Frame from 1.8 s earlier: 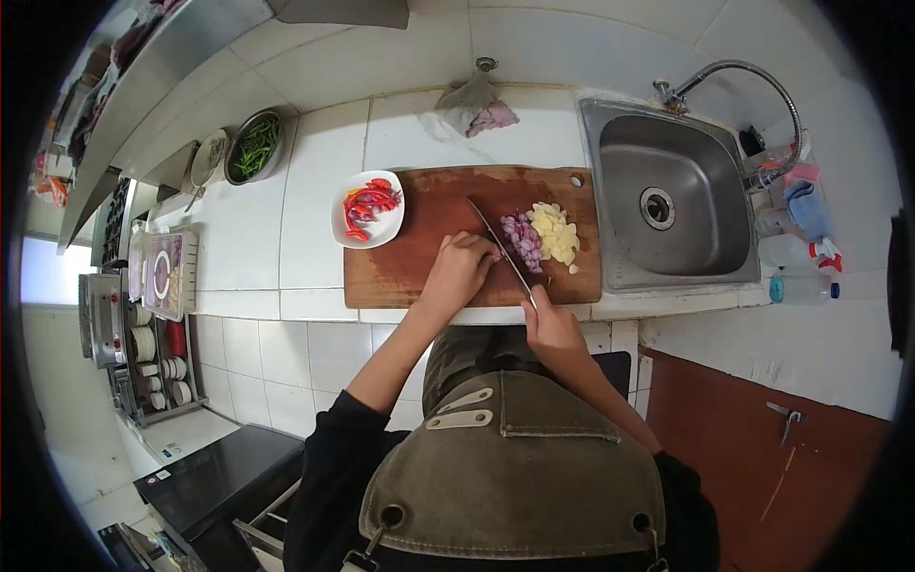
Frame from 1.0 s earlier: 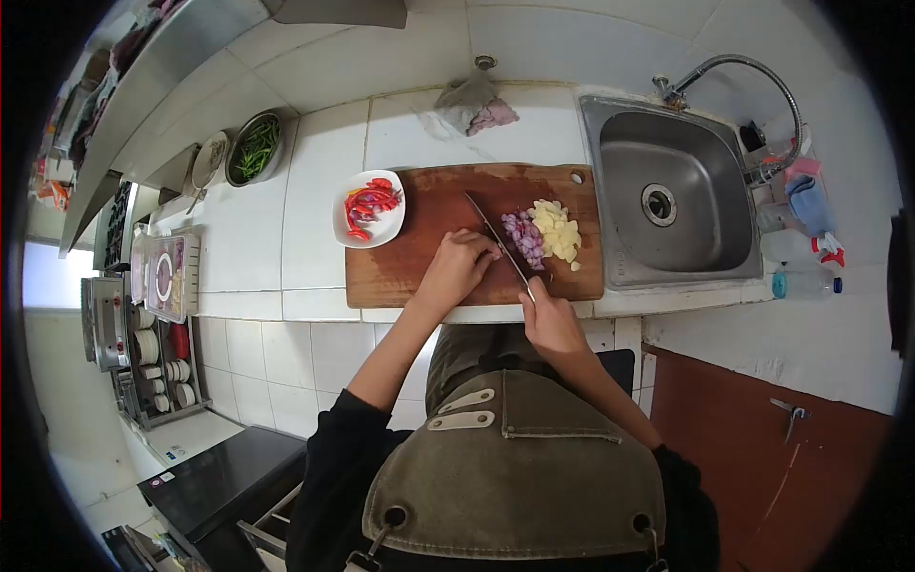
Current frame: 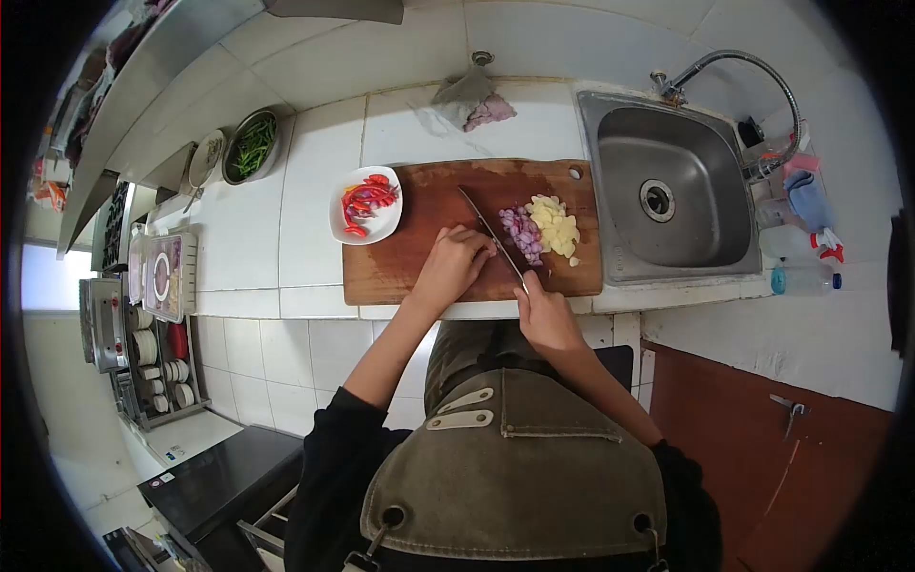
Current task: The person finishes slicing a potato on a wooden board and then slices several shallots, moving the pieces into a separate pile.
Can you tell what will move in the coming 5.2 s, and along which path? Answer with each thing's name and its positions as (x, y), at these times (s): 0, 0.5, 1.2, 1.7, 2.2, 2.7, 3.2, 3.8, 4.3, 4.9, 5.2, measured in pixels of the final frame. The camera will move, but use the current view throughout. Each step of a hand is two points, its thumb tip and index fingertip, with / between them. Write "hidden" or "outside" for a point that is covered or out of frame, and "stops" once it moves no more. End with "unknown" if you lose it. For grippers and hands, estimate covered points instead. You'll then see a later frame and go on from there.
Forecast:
kitchen knife: (499, 245) (501, 248) (500, 244) (501, 247) (502, 254) (504, 255) (506, 259) (508, 260) (520, 257) (514, 260) (514, 262)
left hand: (488, 254)/(488, 251) (487, 255)/(486, 250) (487, 256)/(487, 251) (486, 255)/(485, 251) (486, 256)/(485, 252) (485, 256)/(484, 252) (486, 258)/(484, 252) (459, 246)/(457, 232) (495, 261)/(498, 253) stops
right hand: (517, 292)/(526, 283) (519, 296)/(526, 287) (518, 289)/(525, 285) (520, 294)/(527, 290) (519, 301)/(528, 294) (522, 301)/(529, 297) (524, 309)/(531, 305) (524, 309)/(533, 305) (533, 304)/(542, 301) (532, 306)/(542, 304) (533, 312)/(542, 307)

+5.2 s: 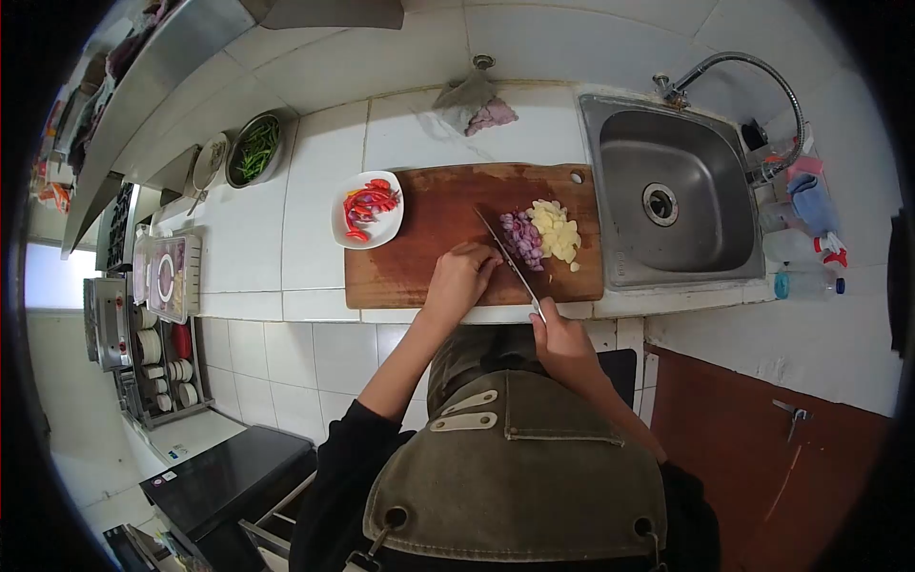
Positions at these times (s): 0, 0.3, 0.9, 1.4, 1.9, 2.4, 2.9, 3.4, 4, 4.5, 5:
kitchen knife: (515, 267) (508, 255) (507, 263) (504, 254) (502, 253) (504, 255) (502, 253) (506, 257) (508, 258) (504, 256) (515, 240)
right hand: (533, 317)/(542, 313) (526, 304)/(535, 300) (527, 312)/(535, 302) (523, 300)/(530, 292) (521, 298)/(528, 294) (521, 300)/(528, 293) (518, 301)/(527, 293) (522, 302)/(530, 297) (527, 308)/(533, 302) (522, 302)/(532, 298) (529, 290)/(537, 282)

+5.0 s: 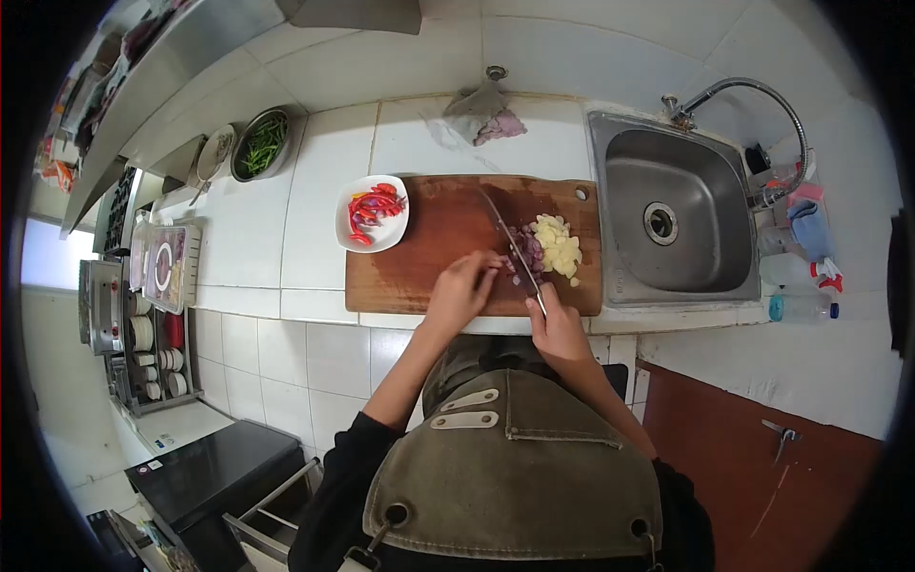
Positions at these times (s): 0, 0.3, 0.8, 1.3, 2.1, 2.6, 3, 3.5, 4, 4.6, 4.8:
kitchen knife: (518, 253) (513, 265) (516, 262) (548, 278) (590, 300) (556, 295) (549, 299) (535, 299) (512, 300) (499, 316) (499, 317)
small purple shallot: hidden hidden hidden hidden hidden hidden (359, 229) (358, 231) (436, 262) (433, 269) (432, 271)
left hand: (492, 272)/(493, 260) (440, 254)/(438, 246) (543, 277)/(500, 214) (548, 257)/(489, 198) (482, 233)/(485, 223) (378, 226)/(377, 217) (358, 232)/(355, 215) (373, 228)/(369, 223) (437, 266)/(441, 258) (435, 273)/(427, 258) (433, 277)/(433, 265)
right hand: (529, 303)/(537, 295) (531, 313)/(539, 308) (550, 315)/(561, 283) (568, 329)/(585, 300) (608, 364)/(631, 341) (584, 355)/(603, 331) (578, 356)/(596, 330) (569, 357)/(584, 329) (547, 353)/(557, 330) (539, 362)/(543, 344) (540, 364)/(546, 347)

